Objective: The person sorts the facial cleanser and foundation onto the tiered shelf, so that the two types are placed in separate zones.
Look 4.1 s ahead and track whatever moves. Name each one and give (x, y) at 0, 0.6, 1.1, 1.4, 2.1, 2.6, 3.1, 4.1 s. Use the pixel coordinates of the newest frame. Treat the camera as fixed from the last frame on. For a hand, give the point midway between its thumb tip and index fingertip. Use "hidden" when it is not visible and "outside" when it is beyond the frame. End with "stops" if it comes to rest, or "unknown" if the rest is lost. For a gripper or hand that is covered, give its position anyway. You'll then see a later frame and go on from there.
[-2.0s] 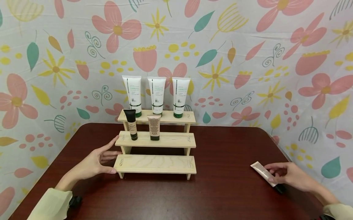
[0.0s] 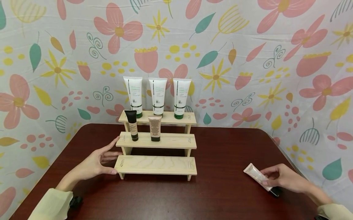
beige foundation tube with black cap: (261, 179) (251, 175) (242, 170) (236, 165) (223, 156) (215, 151) (203, 144) (179, 129)
right hand: (266, 178) (256, 172) (247, 168) (242, 165) (229, 156) (220, 150) (209, 143) (185, 128)

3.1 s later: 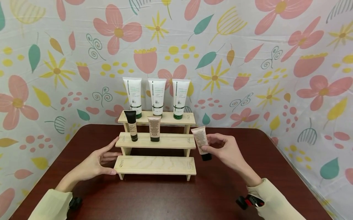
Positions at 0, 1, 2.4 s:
beige foundation tube with black cap: (202, 144) (179, 129) (176, 129)
right hand: (208, 143) (184, 128) (181, 129)

